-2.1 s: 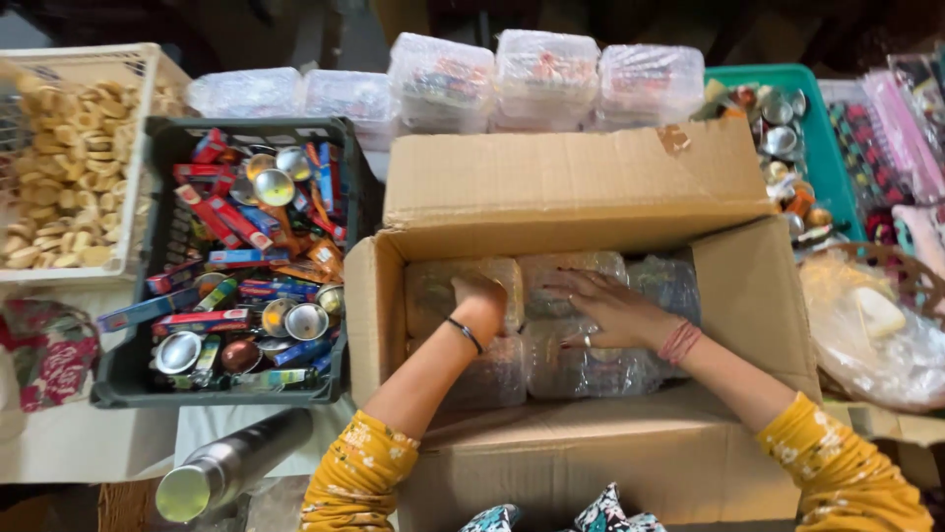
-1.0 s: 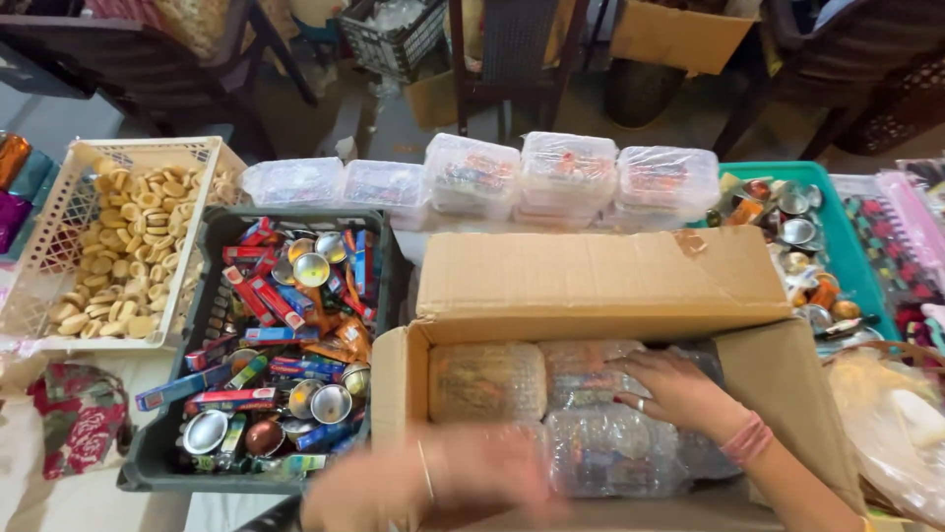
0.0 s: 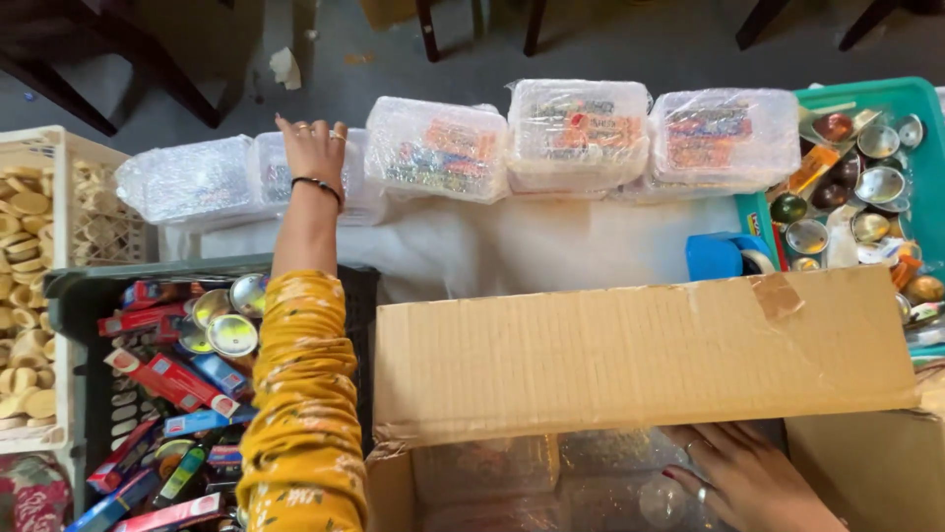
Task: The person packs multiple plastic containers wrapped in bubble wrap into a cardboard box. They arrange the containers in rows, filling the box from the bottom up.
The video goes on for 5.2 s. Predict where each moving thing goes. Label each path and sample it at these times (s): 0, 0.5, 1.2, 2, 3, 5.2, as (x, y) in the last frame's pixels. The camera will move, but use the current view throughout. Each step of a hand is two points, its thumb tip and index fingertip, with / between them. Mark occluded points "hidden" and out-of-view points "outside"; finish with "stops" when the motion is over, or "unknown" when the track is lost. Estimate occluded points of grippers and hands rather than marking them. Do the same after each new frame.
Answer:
bubble-wrapped plastic container: (313, 166) (646, 531) (733, 463) (745, 481) (771, 463) (771, 463)
bubble-wrapped plastic container: (189, 179) (189, 179) (189, 179) (189, 179) (189, 179) (209, 147)
large cardboard box: (635, 465) (635, 465) (582, 420) (607, 481) (648, 481) (641, 463)
left hand: (329, 190)/(335, 124) (510, 446)/(550, 223) (682, 482)/(793, 480) (743, 490)/(821, 508) outside (269, 250)/(120, 146)
right hand: (674, 478)/(665, 422) (738, 448)/(727, 409) (795, 420)/(804, 408) outside outside (876, 451)/(905, 441)

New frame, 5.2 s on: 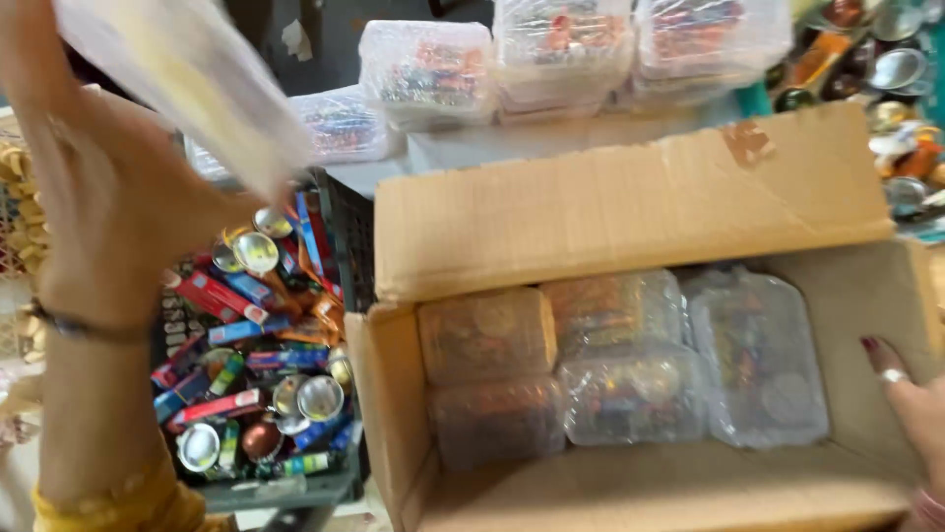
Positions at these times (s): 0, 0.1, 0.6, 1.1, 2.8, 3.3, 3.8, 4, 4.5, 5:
bubble-wrapped plastic container: (189, 81) (348, 223) (621, 401) (642, 340) (630, 359) stops
bubble-wrapped plastic container: (340, 129) (340, 129) (340, 129) (340, 129) (340, 129) (340, 129) (293, 49) outside (613, 504) (643, 466)
left hand: (253, 175)/(102, 61) (398, 338)/(307, 202) (682, 471)/(750, 381) (665, 373)/(732, 361) (322, 96)/(274, 14) (358, 135)/(353, 108) (339, 82)/(236, 18) (298, 60)/outside outside/(685, 426) (657, 508)/(688, 421)
right hand: (876, 357)/(907, 347) (867, 354)/(922, 340) (869, 357)/(943, 331) (870, 353)/(938, 328) (870, 338)/(923, 322) unknown

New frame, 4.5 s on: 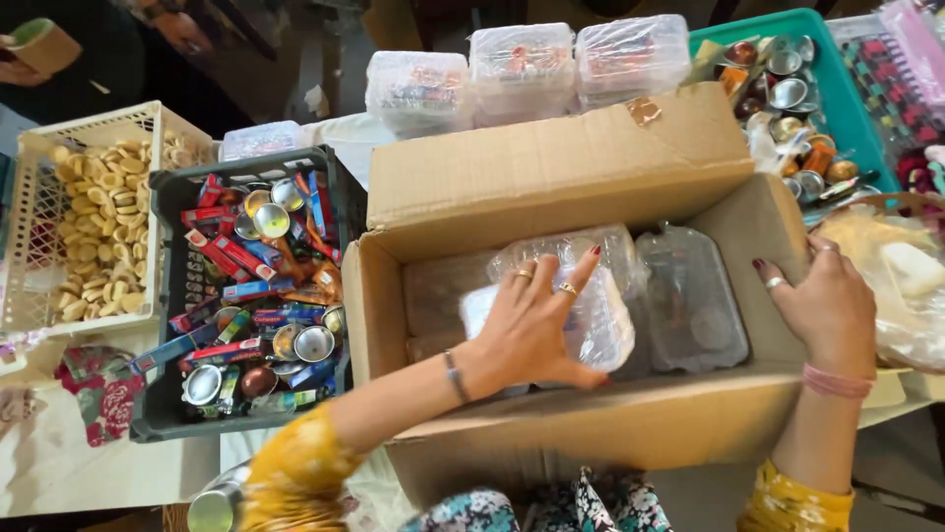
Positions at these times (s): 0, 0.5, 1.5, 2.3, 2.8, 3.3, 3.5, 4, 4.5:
bubble-wrapped plastic container: (549, 325) (589, 346) (592, 348) (597, 363) stops
bubble-wrapped plastic container: (263, 142) (263, 142) (263, 142) (263, 142) (263, 142) (263, 174) (252, 181) (237, 152) outside
left hand: (599, 386)/(594, 246) (602, 379)/(620, 298) (611, 373)/(633, 307) (316, 95)/(294, 51) (291, 135)/(299, 112) (281, 182)/(279, 180) (278, 187)/(280, 187) (299, 148)/(289, 136) (235, 62)/(174, 39)

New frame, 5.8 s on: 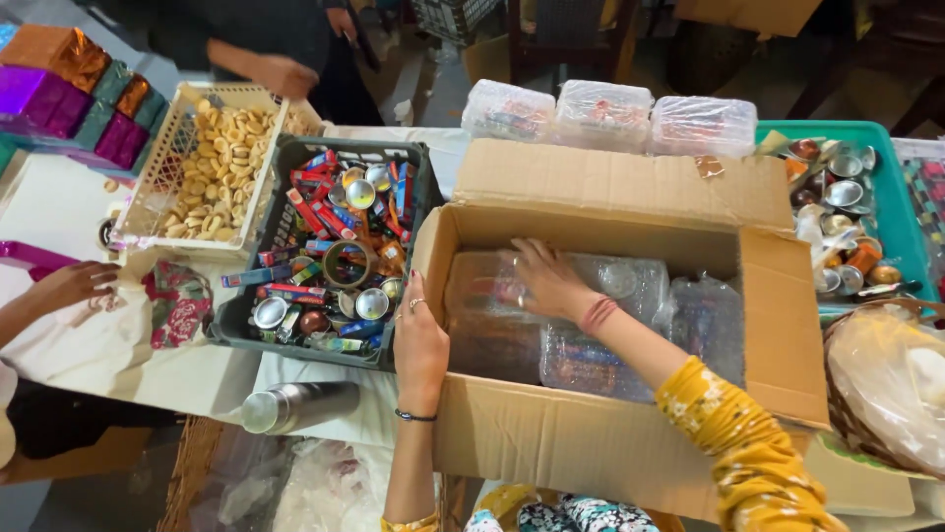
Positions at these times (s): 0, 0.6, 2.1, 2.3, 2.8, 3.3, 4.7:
bubble-wrapped plastic container: (495, 284) (502, 259) stops
bubble-wrapped plastic container: (509, 112) (509, 112) (509, 112) (509, 112) (500, 103) (542, 56) (497, 326)
left hand: (424, 316)/(413, 272) (434, 316)/(422, 265) (575, 255)/(578, 219) (545, 99)/(553, 69) (486, 132)/(519, 74) (518, 123)/(527, 6) (553, 302)/(544, 278)
right hand: (505, 293)/(506, 252) (516, 304)/(510, 254) (613, 319)/(613, 258) (617, 318)/(613, 260) (621, 325)/(620, 272) (627, 312)/(624, 263) (632, 301)/(630, 264)

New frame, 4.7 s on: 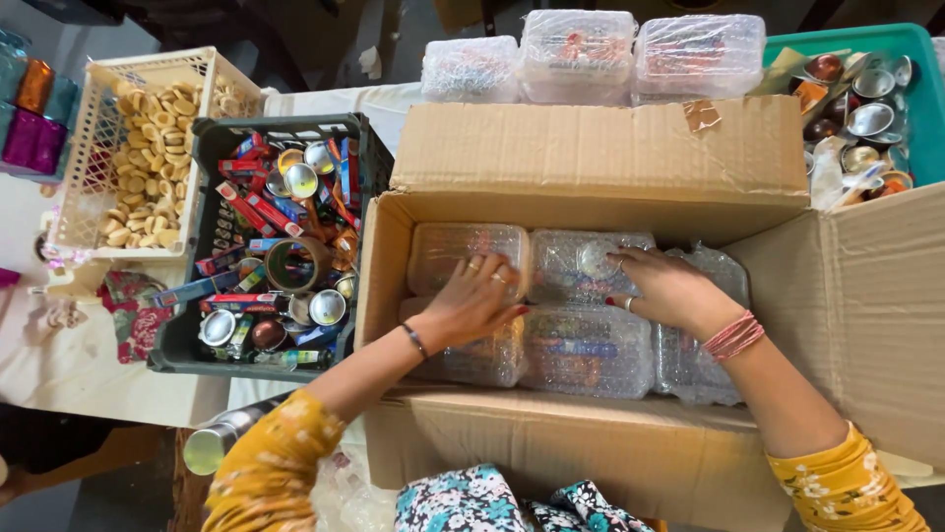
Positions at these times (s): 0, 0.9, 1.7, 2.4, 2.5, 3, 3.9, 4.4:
bubble-wrapped plastic container: (577, 41) (577, 41) (567, 62) (609, 170) (612, 250) (603, 264) (596, 251) (596, 251)
bubble-wrapped plastic container: (576, 81) (576, 81) (576, 81) (576, 81) (576, 81) (576, 81) (576, 65) outside
left hand: (522, 316)/(512, 286) (561, 280)/(567, 226) (542, 107)/(559, 10) (552, 244)/(566, 148) (563, 309)/(585, 220) (594, 311)/(628, 272) (555, 111)/(586, 17) outside
right hand: (615, 302)/(612, 256) (621, 291)/(618, 260) (798, 214)/(838, 191) (790, 200)/(819, 195) (791, 199)/(816, 196) (802, 198)/(818, 201) (756, 231)/(812, 181) (757, 217)/(810, 173)

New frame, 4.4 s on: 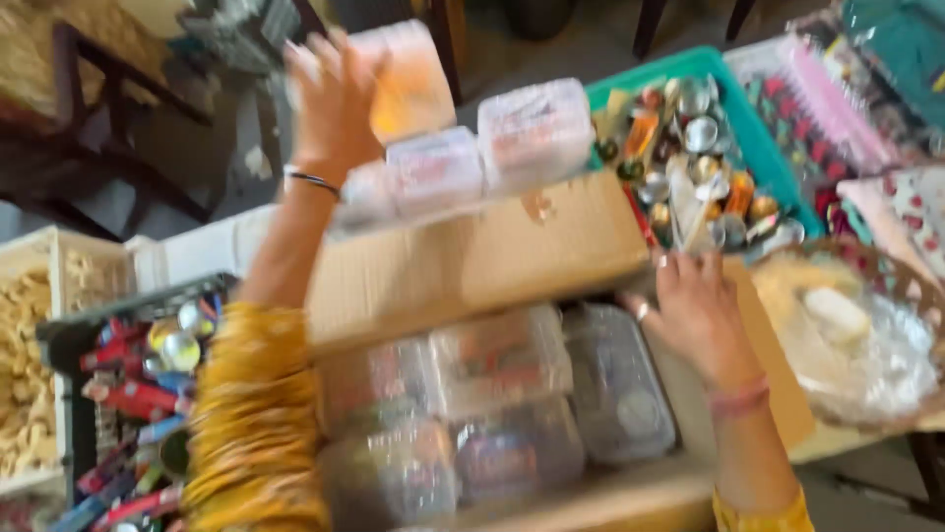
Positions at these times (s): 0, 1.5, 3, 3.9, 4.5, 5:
bubble-wrapped plastic container: (381, 86) (629, 389) stops
bubble-wrapped plastic container: (359, 195) (359, 195) (526, 455) stops
bubble-wrapped plastic container: (336, 242) (336, 242) (336, 242) (336, 242) (325, 153) (357, 394)
left hand: (380, 148)/(376, 64) (534, 297)/(532, 239) (560, 509)/(568, 433) (374, 206)/(357, 136) (334, 207)/(311, 124) (348, 482)/(351, 328)
right hand: (629, 307)/(659, 257) (637, 285)/(657, 266) (634, 287)/(669, 260) (625, 305)/(655, 267) (637, 318)/(666, 275) (628, 308)/(661, 266)

